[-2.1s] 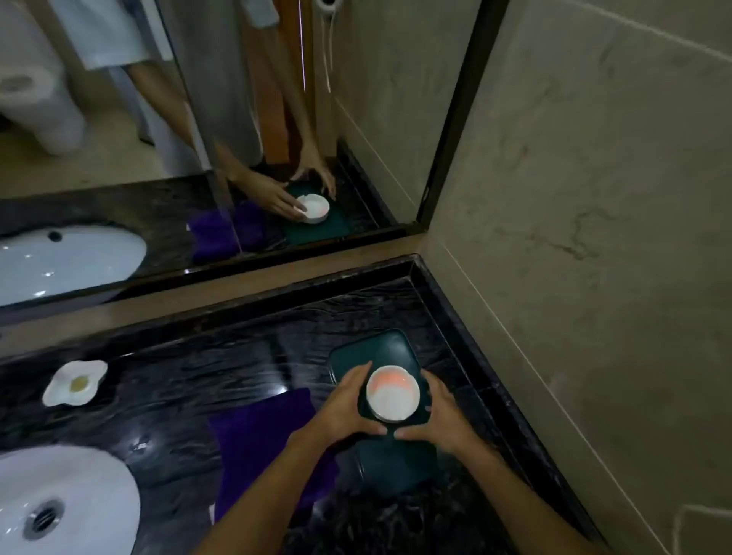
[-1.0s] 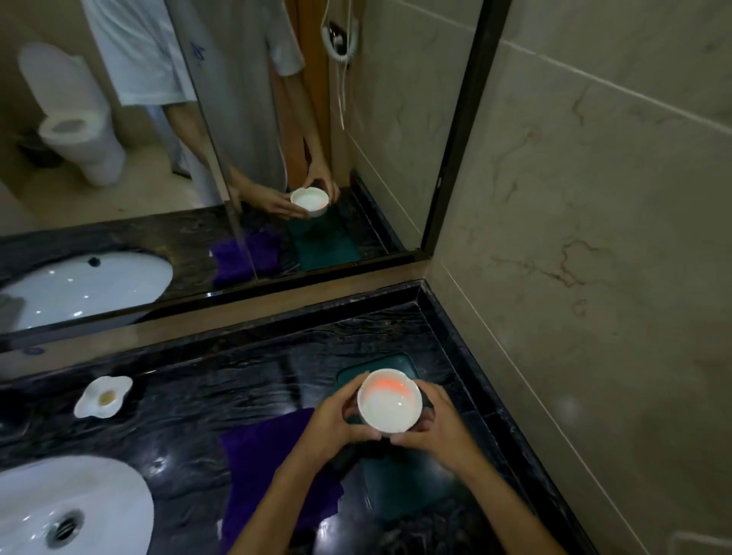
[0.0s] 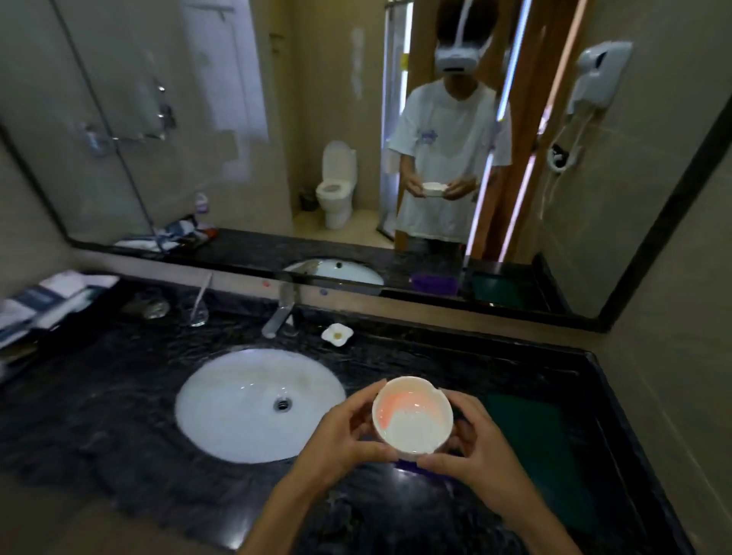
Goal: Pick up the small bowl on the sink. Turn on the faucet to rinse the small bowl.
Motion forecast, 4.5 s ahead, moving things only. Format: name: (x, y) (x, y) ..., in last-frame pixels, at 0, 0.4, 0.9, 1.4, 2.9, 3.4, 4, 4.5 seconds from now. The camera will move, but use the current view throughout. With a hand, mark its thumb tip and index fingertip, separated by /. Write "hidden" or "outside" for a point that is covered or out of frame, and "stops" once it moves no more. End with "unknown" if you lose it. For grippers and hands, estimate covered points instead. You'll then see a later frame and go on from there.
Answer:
small white bowl: (412, 417) (294, 444) (177, 413) (192, 362) (254, 355) (260, 356) (260, 360) (261, 366)
left hand: (399, 460)/(389, 386) (278, 500)/(276, 412) (148, 415)/(165, 385) (172, 363)/(185, 348) (244, 360)/(249, 349) (249, 359)/(254, 350) (250, 364)/(257, 353) (250, 357)/(258, 352)
right hand: (411, 472)/(427, 397) (288, 506)/(313, 417) (172, 459)/(207, 390) (190, 390)/(216, 349) (287, 308)/(277, 313) (287, 301)/(277, 309) (275, 352)/(271, 349) (276, 368)/(269, 369)

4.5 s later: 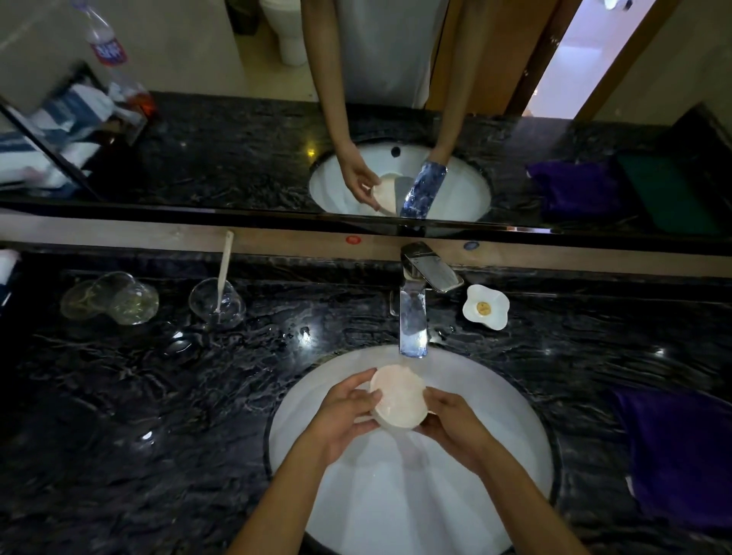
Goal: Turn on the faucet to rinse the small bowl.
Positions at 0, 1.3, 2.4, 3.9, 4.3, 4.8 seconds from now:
small white bowl: (399, 397) (404, 381) (400, 382) stops
left hand: (384, 395)/(382, 372) (390, 379)/(387, 361) (385, 378)/(378, 357) (386, 370)/(405, 376) (373, 362)/(386, 369) (388, 370)/(390, 362)
right hand: (422, 393)/(405, 392) (429, 370)/(415, 361) (423, 378)/(417, 368) (406, 365)/(393, 372) (418, 364)/(405, 368) (419, 376)/(410, 366)

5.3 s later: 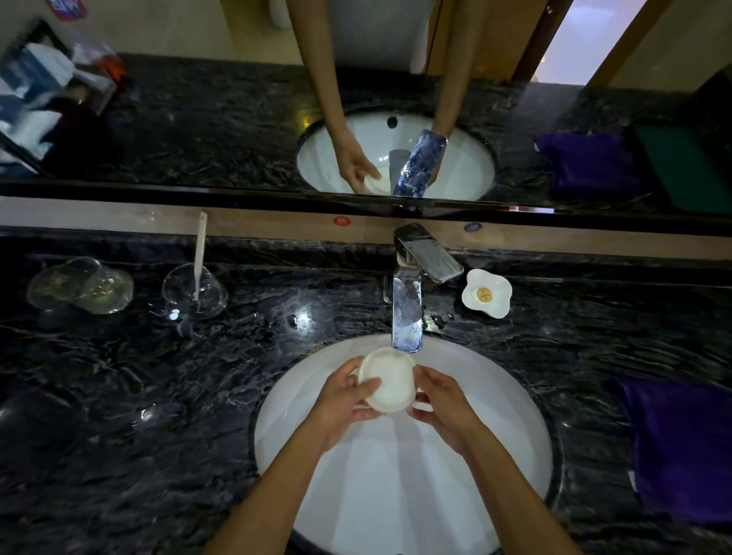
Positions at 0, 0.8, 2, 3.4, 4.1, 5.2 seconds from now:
small white bowl: (387, 380) (395, 380) (386, 378) (387, 379) (387, 384) (380, 399)
left hand: (383, 381)/(379, 365) (369, 355)/(387, 367) (378, 389)/(372, 353) (372, 388)/(371, 370) (372, 395)/(372, 375) (372, 420)/(375, 376)
right hand: (414, 367)/(400, 371) (414, 375)/(409, 364) (413, 374)/(397, 367) (456, 300)/(432, 315) (446, 295)/(432, 323) (446, 370)/(393, 390)

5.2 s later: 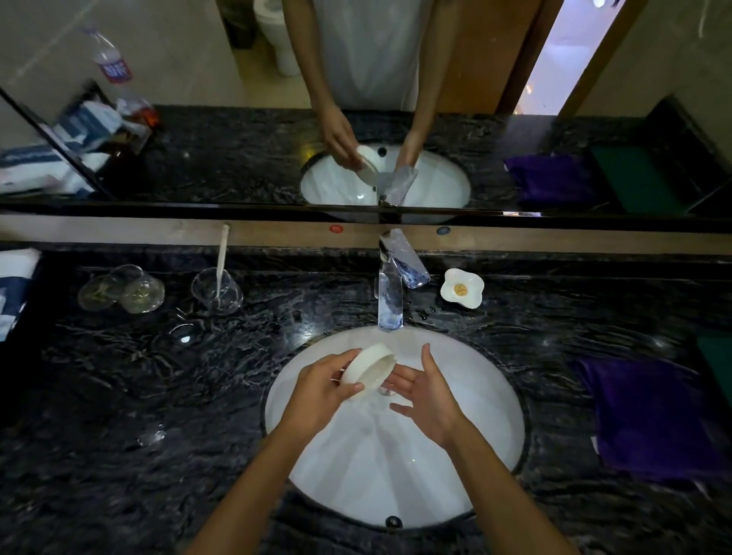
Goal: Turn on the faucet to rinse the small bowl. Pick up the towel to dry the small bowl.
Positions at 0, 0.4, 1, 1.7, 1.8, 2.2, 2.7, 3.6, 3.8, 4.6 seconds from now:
small white bowl: (368, 368) (376, 361) (376, 361) (376, 392) (381, 392) (428, 407) (514, 417) (547, 426) (549, 436) (479, 440)
purple towel: (652, 418) (652, 418) (652, 418) (652, 418) (652, 418) (652, 418) (644, 418) (659, 427) (628, 425) (524, 417)
left hand: (362, 386)/(364, 350) (370, 382)/(373, 341) (370, 382)/(373, 345) (370, 398)/(360, 376) (369, 400)/(364, 381) (409, 419)/(410, 400) (499, 429)/(499, 414) (532, 436)/(528, 420) (534, 437)/(538, 424) (468, 434)/(472, 402)
right hand: (423, 345)/(381, 365) (431, 338)/(382, 355) (434, 340)/(381, 354) (450, 361)/(397, 380) (457, 364)/(406, 379) (494, 424)/(484, 416) (684, 404)/(705, 412) (695, 412)/(655, 398) (665, 413)/(634, 398) (547, 415)/(522, 387)

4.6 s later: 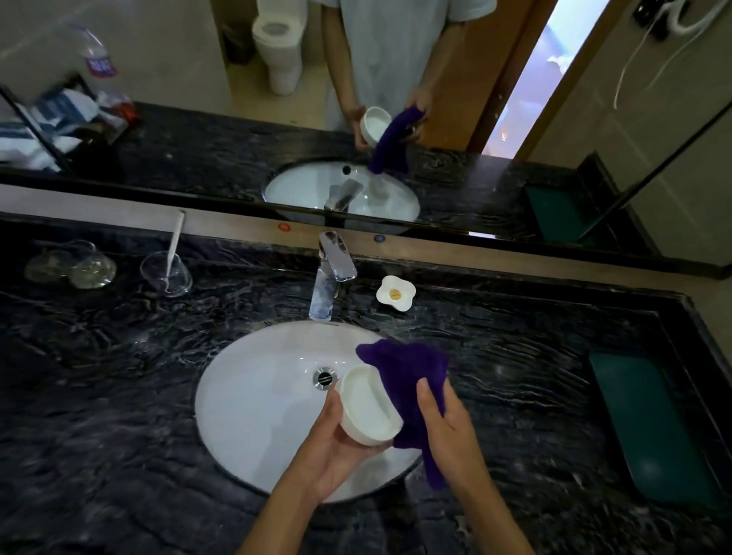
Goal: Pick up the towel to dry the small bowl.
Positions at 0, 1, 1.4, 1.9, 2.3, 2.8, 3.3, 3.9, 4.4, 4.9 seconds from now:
small white bowl: (368, 405) (346, 399) (345, 404) (330, 407) (342, 414) (341, 420) (339, 424) (329, 420) (340, 419) (325, 413)
purple towel: (409, 389) (366, 394) (364, 393) (347, 395) (359, 400) (358, 419) (355, 409) (349, 414) (355, 400) (383, 421)
left hand: (351, 391)/(375, 379) (325, 364)/(368, 372) (332, 369)/(372, 379) (311, 366)/(357, 381) (324, 374)/(365, 387) (323, 376)/(363, 393) (323, 381)/(363, 400) (309, 372)/(356, 394) (319, 375)/(363, 391) (325, 378)/(349, 383)
right hand: (419, 381)/(408, 363) (360, 384)/(370, 420) (360, 404)/(355, 406) (346, 428)/(332, 425) (357, 420)/(356, 416) (361, 417)/(343, 414) (353, 435)/(347, 405) (350, 427)/(347, 446) (342, 405)/(339, 385) (404, 375)/(378, 389)

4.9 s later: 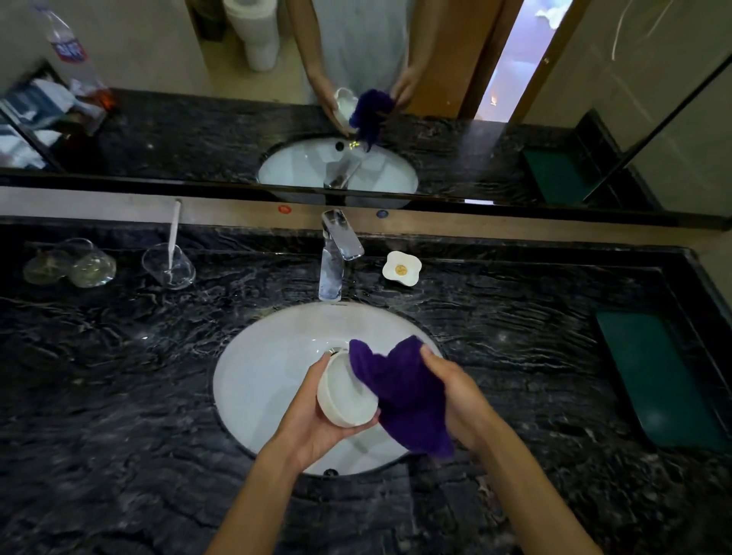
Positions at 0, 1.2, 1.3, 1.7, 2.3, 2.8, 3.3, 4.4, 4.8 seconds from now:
small white bowl: (347, 390) (367, 396) (366, 394) (371, 389) (384, 394) (378, 408) (380, 392) (371, 420) (375, 416)
purple towel: (406, 392) (389, 404) (390, 404) (399, 391) (404, 398) (392, 395) (414, 396) (387, 411) (404, 410)
left hand: (344, 356)/(366, 360) (365, 370)/(371, 376) (362, 366)/(373, 372) (346, 372)/(364, 379) (379, 409)/(374, 392) (366, 396)/(376, 400) (364, 398)/(378, 395) (355, 406)/(360, 408) (350, 412)/(361, 416)
right hand: (422, 348)/(396, 363) (390, 345)/(369, 359) (389, 344)/(369, 357) (403, 337)/(378, 356) (423, 356)/(396, 365) (396, 340)/(372, 363) (425, 372)/(404, 368) (374, 362)/(363, 380) (410, 373)/(390, 378)

